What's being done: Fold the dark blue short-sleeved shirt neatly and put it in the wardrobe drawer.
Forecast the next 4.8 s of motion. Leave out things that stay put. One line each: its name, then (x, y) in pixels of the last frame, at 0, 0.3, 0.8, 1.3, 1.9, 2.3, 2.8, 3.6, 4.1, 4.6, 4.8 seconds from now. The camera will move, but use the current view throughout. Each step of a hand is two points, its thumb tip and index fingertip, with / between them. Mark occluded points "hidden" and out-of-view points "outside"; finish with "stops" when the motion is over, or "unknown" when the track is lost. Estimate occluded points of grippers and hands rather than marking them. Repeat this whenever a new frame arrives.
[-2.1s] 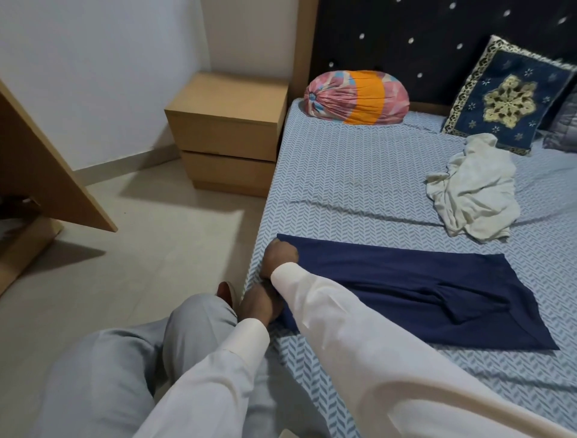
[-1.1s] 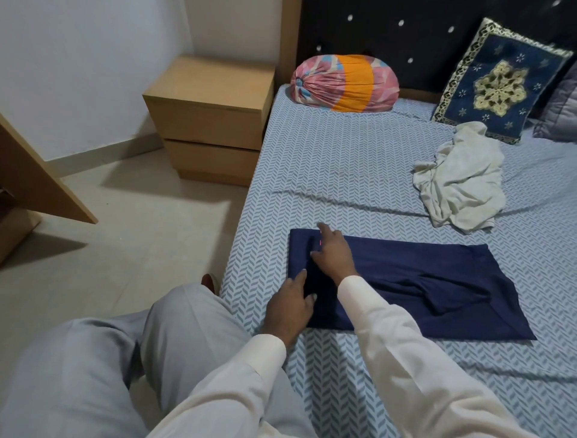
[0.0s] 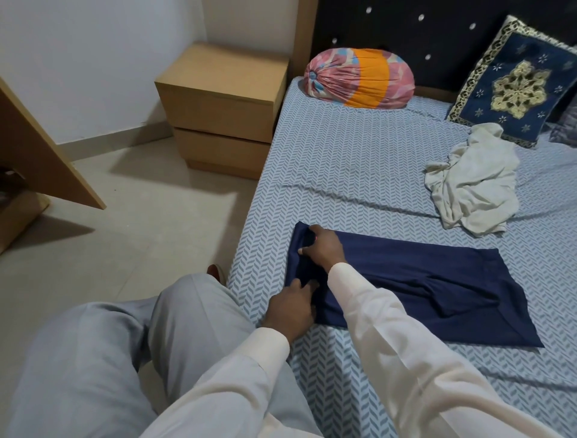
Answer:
dark blue T-shirt: (413, 285) (415, 287) (411, 283) (411, 284) (342, 254) (343, 275) (369, 282) (377, 283) (377, 285) (376, 284) (368, 282)
left hand: (313, 301)/(316, 278) (309, 300)/(307, 276) (301, 293)/(290, 266) (297, 288)/(284, 286) (200, 241)/(204, 244) (290, 290)/(279, 245) (293, 321)/(315, 283) (321, 322)/(336, 286) (329, 326)/(335, 298) (326, 300)/(315, 305) (309, 273)/(299, 276)
right hand: (299, 251)/(309, 231) (305, 242)/(311, 227) (294, 231)/(293, 230) (287, 251)/(298, 236) (211, 206)/(213, 208) (307, 242)/(307, 206) (415, 287)/(411, 251) (429, 312)/(446, 274) (430, 336)/(425, 314) (420, 320)/(446, 305) (399, 335)/(406, 328)

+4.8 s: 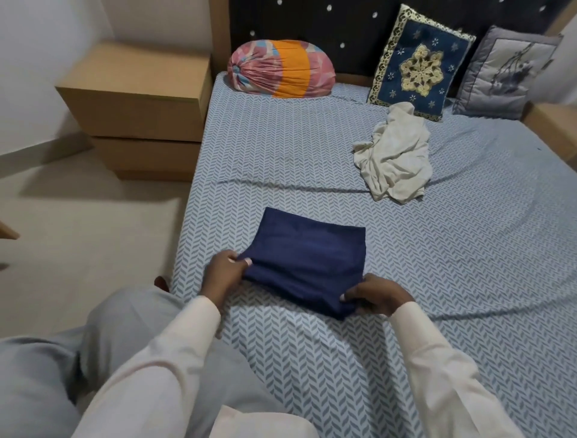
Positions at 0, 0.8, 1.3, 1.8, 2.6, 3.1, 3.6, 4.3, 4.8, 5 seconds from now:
dark blue T-shirt: (308, 260) (276, 259) (275, 252) (300, 272) (280, 269) (279, 264) (274, 268) stops
left hand: (251, 262)/(242, 267) (307, 320)/(301, 305) (296, 326)/(297, 310) (218, 228)/(229, 213) (241, 210)/(229, 218) (245, 303)/(241, 297) (273, 294)/(269, 255) (279, 299)/(272, 274) (233, 284)/(211, 273) (241, 295)/(222, 291)
right hand: (342, 303)/(349, 295) (359, 258)/(339, 251) (345, 238)/(342, 234) (389, 229)/(389, 220) (316, 212)/(326, 220) (319, 298)/(321, 299) (285, 281)/(286, 266) (259, 244)/(273, 224) (302, 260)/(322, 247) (314, 296)/(339, 279)

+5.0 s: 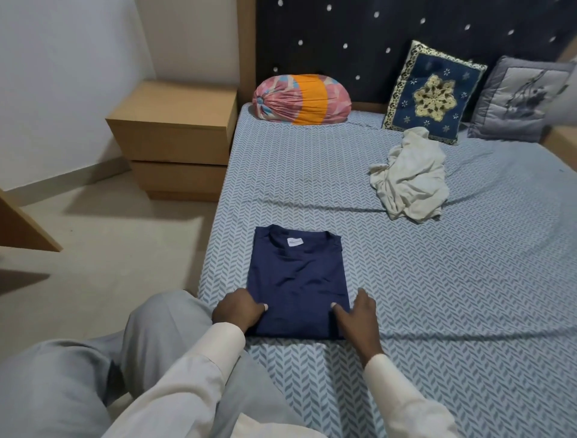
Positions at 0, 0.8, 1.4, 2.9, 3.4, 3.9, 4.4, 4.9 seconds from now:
dark blue T-shirt: (297, 283) (298, 282) (297, 282) outside outside outside outside outside
left hand: (264, 305)/(246, 301) (266, 284)/(254, 253) (270, 274)/(264, 240) outside unknown
right hand: (334, 309)/(358, 294) (327, 290)/(340, 264) (325, 281)/(328, 250) outside outside outside outside outside

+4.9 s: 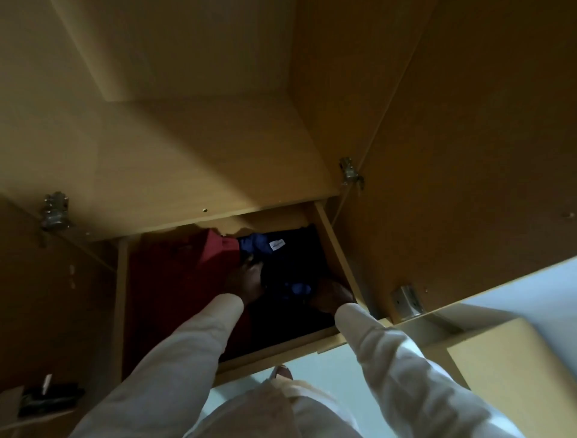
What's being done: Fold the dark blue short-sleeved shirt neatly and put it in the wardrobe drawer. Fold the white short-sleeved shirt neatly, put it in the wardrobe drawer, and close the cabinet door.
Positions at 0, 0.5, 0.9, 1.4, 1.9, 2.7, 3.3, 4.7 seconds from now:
left hand: (263, 281)/(263, 265) (295, 385)/(303, 381) outside outside outside outside outside outside
right hand: (304, 295)/(309, 287) (327, 404)/(322, 382) outside outside outside outside outside outside

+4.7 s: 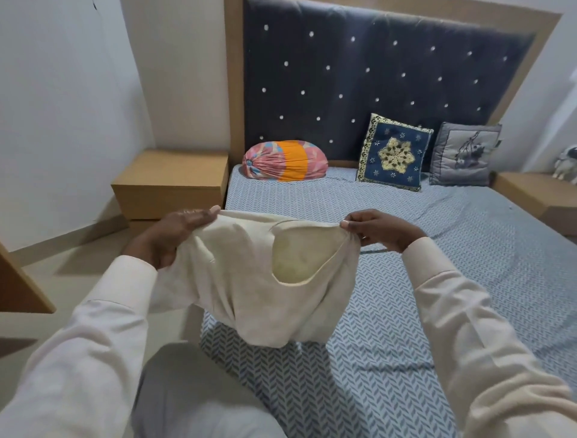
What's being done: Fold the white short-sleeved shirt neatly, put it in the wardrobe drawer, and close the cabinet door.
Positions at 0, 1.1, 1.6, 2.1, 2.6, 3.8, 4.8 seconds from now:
white T-shirt: (266, 275) (361, 290) (361, 282) (346, 252) (317, 260) (307, 304) (326, 136)
left hand: (219, 209)/(225, 221) (293, 317)/(293, 316) (325, 305)/(305, 249) (281, 208)/(270, 184) (249, 296)/(256, 288) (251, 306)/(249, 305) (225, 123)/(224, 123)
right hand: (341, 223)/(343, 235) (340, 310)/(341, 310) (372, 236)/(374, 233) (386, 184)/(385, 173) (362, 307)/(359, 296) (383, 373)/(376, 365) (414, 156)/(412, 143)

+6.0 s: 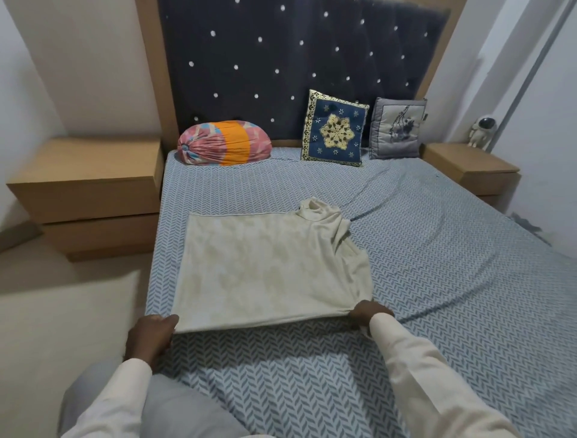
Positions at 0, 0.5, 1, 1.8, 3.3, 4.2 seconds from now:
white T-shirt: (275, 268) (278, 274) (266, 216) (309, 276) (307, 290) (300, 265)
left hand: (176, 317)/(173, 333) (200, 325)/(197, 334) (160, 138)/(171, 139) (273, 325)/(261, 329) (213, 326)/(208, 324) (175, 253)/(178, 257)
right hand: (349, 318)/(359, 318) (347, 327)/(355, 327) (358, 129)/(346, 125) (322, 323)/(326, 319) (384, 343)/(390, 337) (383, 295)/(378, 291)

